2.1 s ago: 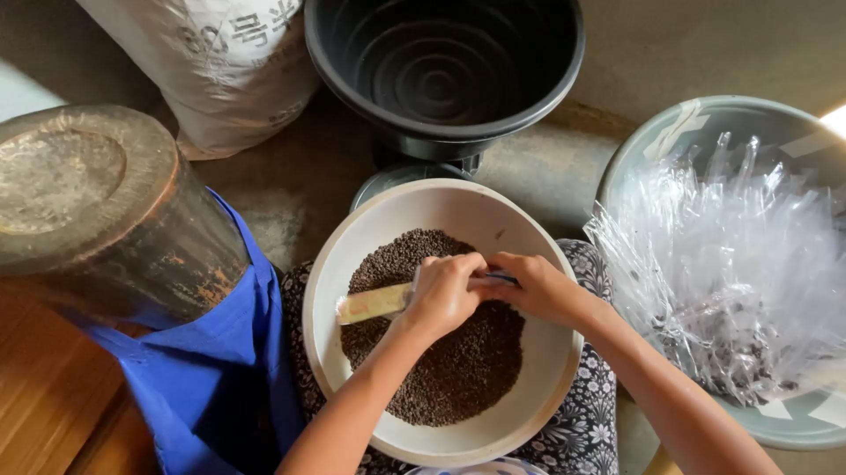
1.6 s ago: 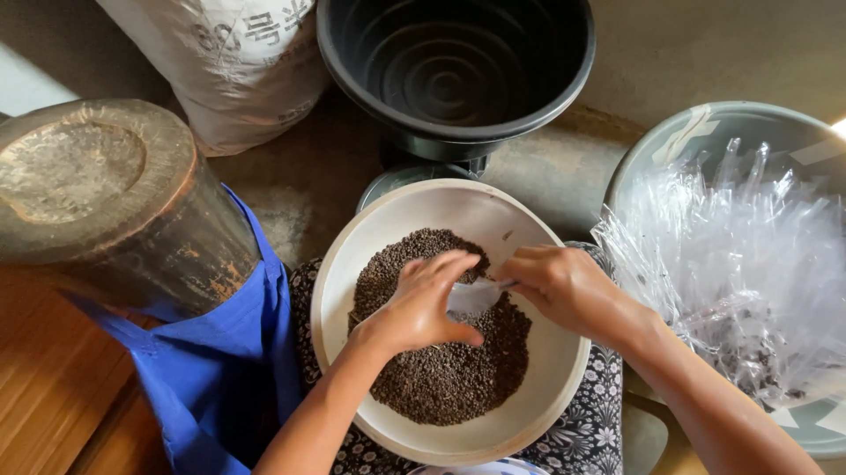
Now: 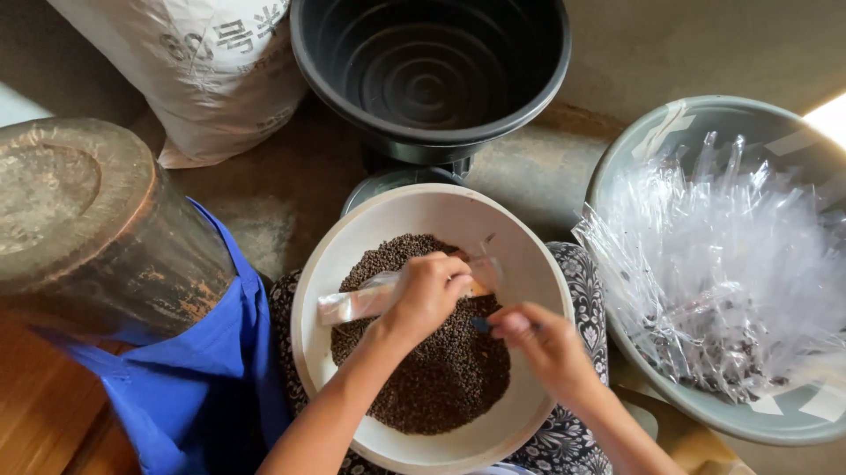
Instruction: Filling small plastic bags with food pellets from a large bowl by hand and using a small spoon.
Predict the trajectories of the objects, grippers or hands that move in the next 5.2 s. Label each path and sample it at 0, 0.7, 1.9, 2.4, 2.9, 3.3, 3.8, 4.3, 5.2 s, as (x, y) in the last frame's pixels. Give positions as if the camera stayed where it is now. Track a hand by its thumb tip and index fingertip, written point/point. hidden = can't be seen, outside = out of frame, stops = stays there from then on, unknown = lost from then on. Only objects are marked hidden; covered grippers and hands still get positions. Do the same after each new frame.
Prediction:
small blue spoon: (484, 325) (490, 295) (627, 255) (507, 283) (508, 327) (521, 371) (693, 299) (649, 304) (514, 317)
small clear plastic bag: (386, 282) (441, 381) (519, 273) (486, 267) (469, 350) (437, 286) (691, 265) hidden hidden
small clear plastic bag: hidden hidden hidden hidden hidden hidden hidden (410, 320) (433, 361)
left hand: (463, 281)/(468, 276) (463, 380)/(388, 339) (473, 299)/(485, 320) (476, 308)/(489, 310) (467, 333)/(472, 327) (379, 212)/(381, 214) (488, 282)/(499, 270) (472, 318)/(471, 311) (503, 356)/(484, 330)
right hand: (508, 327)/(494, 324) (484, 306)/(487, 318) (598, 254)/(594, 249) (488, 286)/(502, 286) (491, 335)/(480, 352) (490, 363)/(490, 368) (681, 296)/(668, 292) (445, 327)/(435, 322) (517, 307)/(504, 316)

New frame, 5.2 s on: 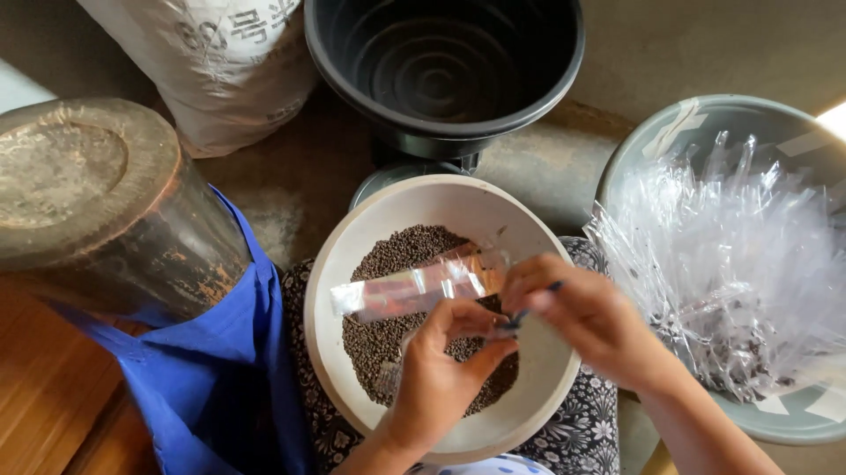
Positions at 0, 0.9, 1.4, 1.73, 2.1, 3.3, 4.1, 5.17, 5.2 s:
small blue spoon: (525, 310) (497, 385) (496, 305) (530, 317) hidden (461, 291) hidden (513, 286) (514, 286)
small clear plastic bag: (443, 354) (459, 326) (470, 288) (475, 331) (451, 264) hidden hidden hidden hidden
small clear plastic bag: hidden hidden hidden hidden hidden (412, 346) (437, 306) (486, 279) (486, 283)
left hand: (513, 350)/(494, 323) (450, 276)/(461, 258) (467, 280)/(469, 266) (481, 315)/(485, 304) (410, 191)/(415, 199) (455, 380)/(401, 355) (498, 309)/(472, 282) (480, 309)/(489, 300) (482, 304)/(487, 294)
right hand: (529, 300)/(515, 309) (508, 382)/(460, 368) (476, 313)/(468, 316) (506, 317)/(503, 333) (487, 338)/(486, 346) (453, 308)/(455, 318) (465, 345)/(460, 329) (490, 287)/(499, 293) (489, 288)/(503, 288)

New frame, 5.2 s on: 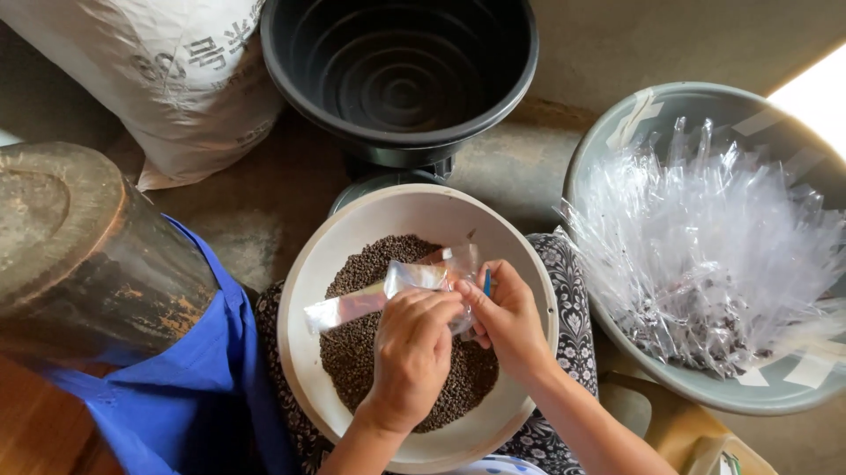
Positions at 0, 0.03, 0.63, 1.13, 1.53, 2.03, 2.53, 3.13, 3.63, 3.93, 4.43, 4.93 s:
small blue spoon: (486, 284) (488, 284) (495, 312) (674, 285) (559, 307) (529, 309) (487, 312) (522, 269) (550, 237) (536, 252) (503, 328) (526, 299)
small clear plastic bag: (457, 280) (457, 284) (458, 324) (672, 246) hidden hidden hidden hidden hidden hidden hidden hidden
small clear plastic bag: (412, 277) (412, 277) (412, 277) (409, 280) (463, 280) (364, 343) (444, 336) (406, 297) (448, 275) (470, 262) (479, 313) (487, 286)
small clear plastic bag: hidden hidden hidden hidden hidden hidden (471, 277) (454, 311) (439, 341) stops
left hand: (452, 310)/(458, 300) (453, 304)/(455, 294) (456, 304)/(461, 321) (482, 262)/(477, 277) (469, 283)/(468, 279) (405, 355)/(362, 343) (482, 363)/(451, 326) (457, 326)/(429, 319) (397, 308)/(417, 325) (428, 302)/(430, 321) (484, 332)/(476, 323) (472, 320)/(476, 314)
right hand: (464, 287)/(474, 292) (463, 288)/(477, 287) (463, 312)/(454, 304) (658, 276)/(659, 286) (578, 278)/(563, 271) (438, 348)/(441, 357) (496, 291)/(479, 304) (440, 339)/(425, 331) (527, 247)/(518, 247) (515, 253)/(510, 246) (500, 303)/(482, 276) (503, 294)/(506, 286)

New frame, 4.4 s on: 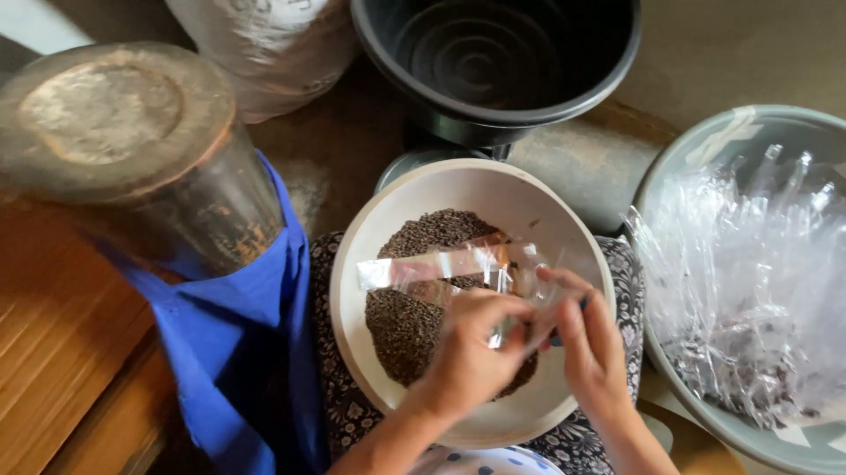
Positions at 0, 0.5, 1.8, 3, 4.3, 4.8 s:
small blue spoon: (562, 330) (584, 307) hidden (514, 295) (548, 340) (545, 294)
small clear plastic bag: (542, 310) (549, 285) hidden hidden hidden hidden
small clear plastic bag: (456, 301) (456, 301) (468, 315) (534, 341) (512, 288) (537, 297)
left hand: (545, 330)/(541, 319) (528, 316)/(536, 311) (412, 276)/(411, 277) (521, 333)/(461, 299) (471, 252)/(476, 253) (523, 286)/(522, 269)
right hand: (564, 304)/(547, 274) (561, 296)/(564, 289) (799, 328)/(793, 327) (510, 310)/(511, 325) (517, 340)/(508, 329) (518, 291)/(515, 287)

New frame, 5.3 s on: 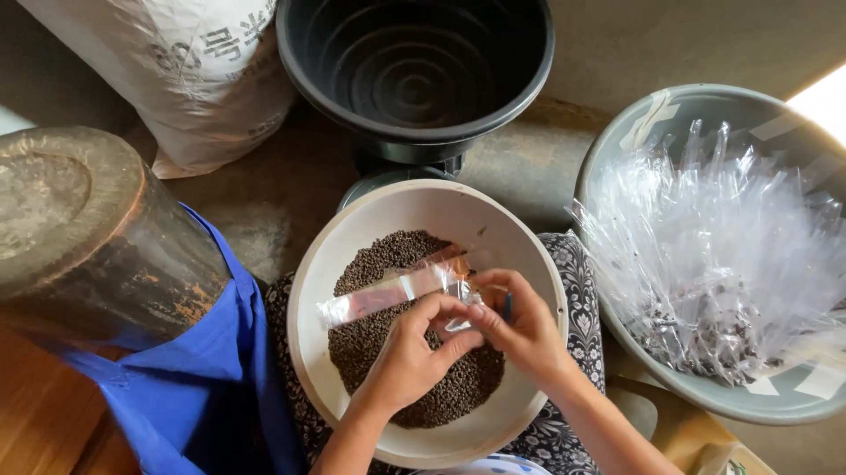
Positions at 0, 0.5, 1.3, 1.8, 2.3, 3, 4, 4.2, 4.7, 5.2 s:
small blue spoon: (508, 306) (527, 353) (497, 295) (484, 291) (473, 304) (510, 299) (574, 264) (481, 379) (499, 268) (511, 309)
small clear plastic bag: (460, 310) (440, 282) hidden hidden hidden hidden hidden hidden hidden hidden
small clear plastic bag: hidden hidden (428, 309) (469, 310) (430, 310) (463, 362) (489, 274) (438, 322) (487, 270) (473, 309)
left hand: (479, 342)/(473, 320) (374, 215)/(376, 213) (475, 297)/(483, 285) (457, 320)/(447, 280) (465, 295)/(472, 286) (484, 374)/(463, 364) (442, 284)/(451, 281) (431, 286)/(436, 270) (465, 321)/(482, 321) (467, 326)/(460, 320)
right hand: (474, 313)/(474, 282) (505, 347)/(499, 349) (476, 310)/(464, 281) (470, 302)/(462, 303) (457, 312)/(442, 291) (510, 268)/(501, 299) (538, 264)/(537, 272) (478, 379)/(446, 378) (484, 279)/(485, 289) (492, 303)/(476, 303)

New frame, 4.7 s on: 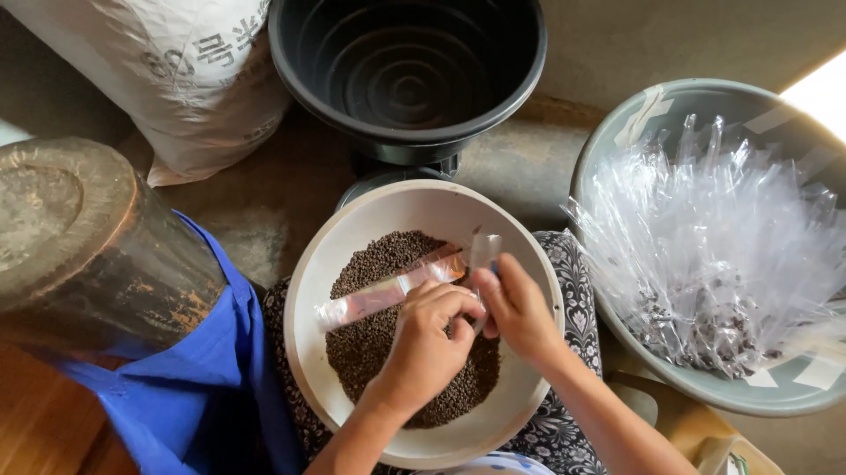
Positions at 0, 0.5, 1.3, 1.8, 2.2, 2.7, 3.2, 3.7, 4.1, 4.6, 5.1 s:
small blue spoon: (494, 268) (507, 309) (663, 274) hidden hidden hidden (476, 327) hidden hidden hidden (504, 293)
stack of empty plastic bags: (394, 289) (394, 289) (399, 283) (411, 286) (391, 304) (401, 281) stops
small clear plastic bag: (482, 270) (468, 309) (600, 236) (611, 240) hidden hidden hidden hidden hidden hidden hidden
small clear plastic bag: hidden hidden hidden hidden (397, 288) (415, 306) (404, 360) (451, 301) (492, 288) (460, 318) (468, 308)
left hand: (461, 321)/(477, 321) (462, 326)/(455, 320) (439, 240)/(437, 233) (443, 280)/(449, 280) (476, 290)/(478, 293) (462, 296)/(467, 284) (448, 370)/(419, 358) (463, 315)/(443, 294) (473, 332)/(484, 323) (450, 321)/(456, 302) (465, 336)/(455, 314)
right hand: (479, 280)/(481, 289) (488, 303)/(471, 303) (631, 266)/(635, 262) (595, 275)/(595, 273) (599, 242)/(620, 231) (444, 302)/(431, 280) (471, 308)/(474, 331) (477, 320)/(469, 312) (504, 302)/(496, 302) (460, 336)/(449, 316) (475, 307)/(473, 298)

